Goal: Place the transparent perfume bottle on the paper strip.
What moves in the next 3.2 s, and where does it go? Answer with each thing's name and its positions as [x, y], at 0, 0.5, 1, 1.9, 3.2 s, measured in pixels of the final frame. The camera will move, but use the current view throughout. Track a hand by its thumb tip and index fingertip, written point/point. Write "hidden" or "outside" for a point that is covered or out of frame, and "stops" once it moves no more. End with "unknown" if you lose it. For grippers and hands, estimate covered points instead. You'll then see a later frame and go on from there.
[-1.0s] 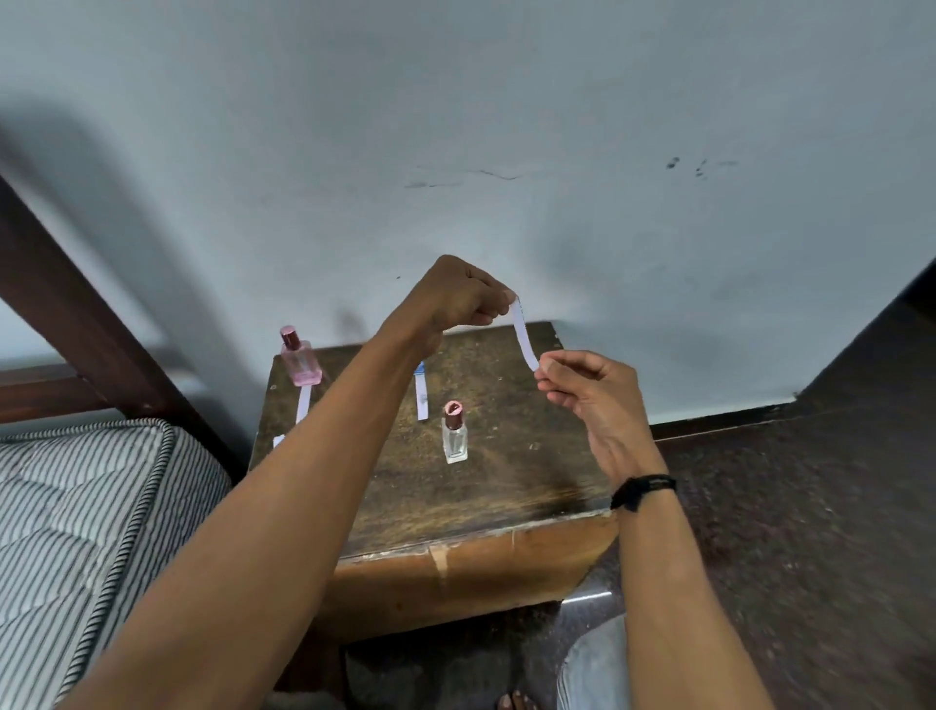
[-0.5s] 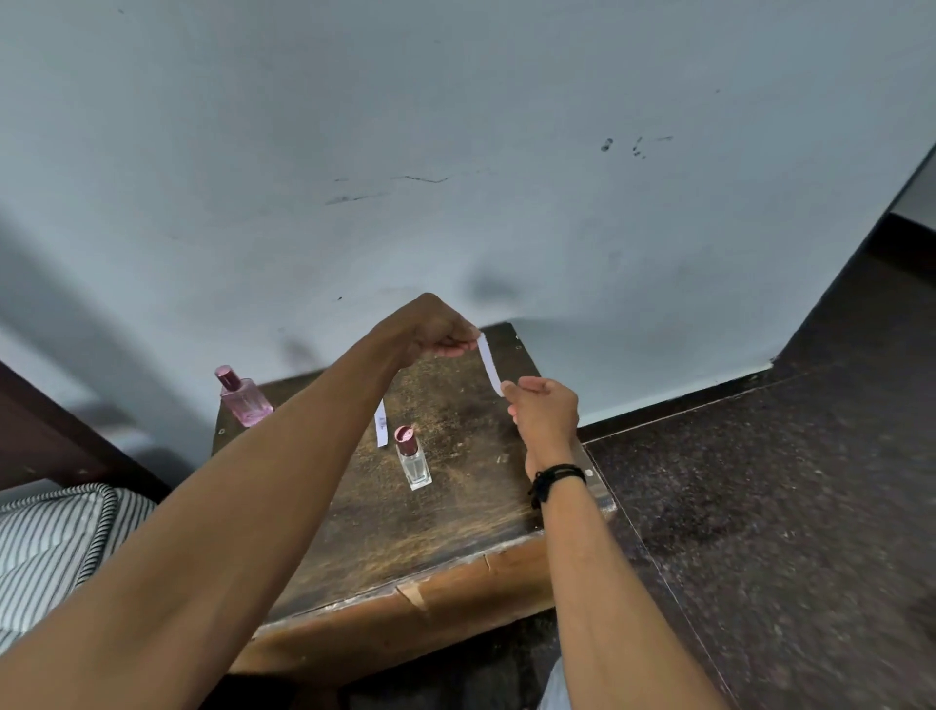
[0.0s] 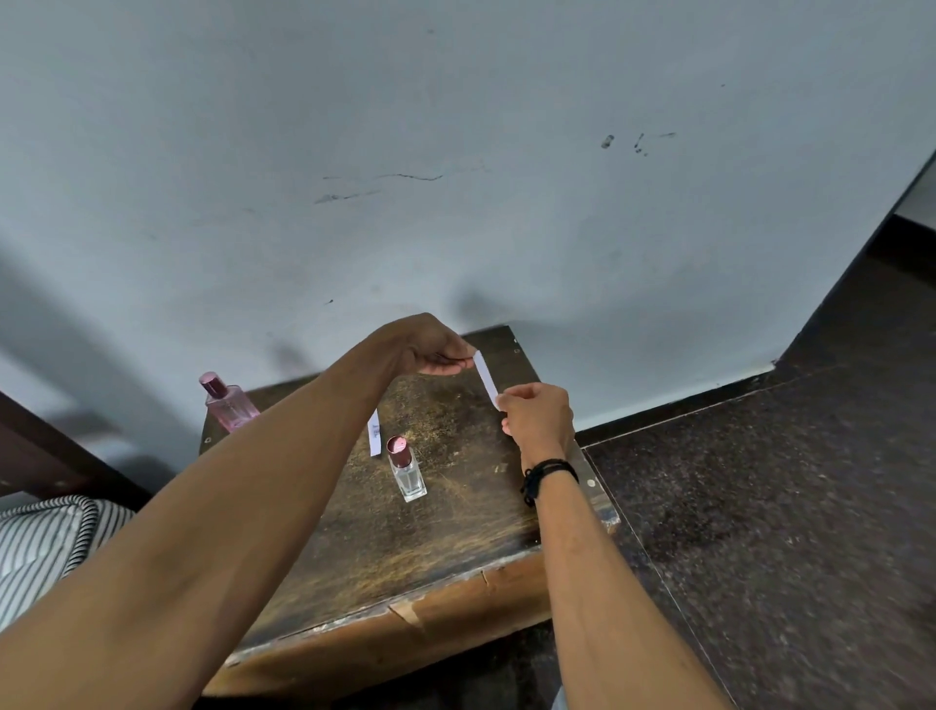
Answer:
transparent perfume bottle with pink cap: [407, 471] [407, 471] [407, 471] [406, 471] [475, 343]
left hand: [469, 356]/[473, 357] [472, 360]/[471, 356] [471, 370]/[469, 364] [334, 420]/[342, 413] [344, 483]/[347, 484]
right hand: [499, 397]/[500, 397] [497, 392]/[499, 392] [492, 393]/[497, 393] [411, 493]/[400, 447] [473, 359]/[477, 347]

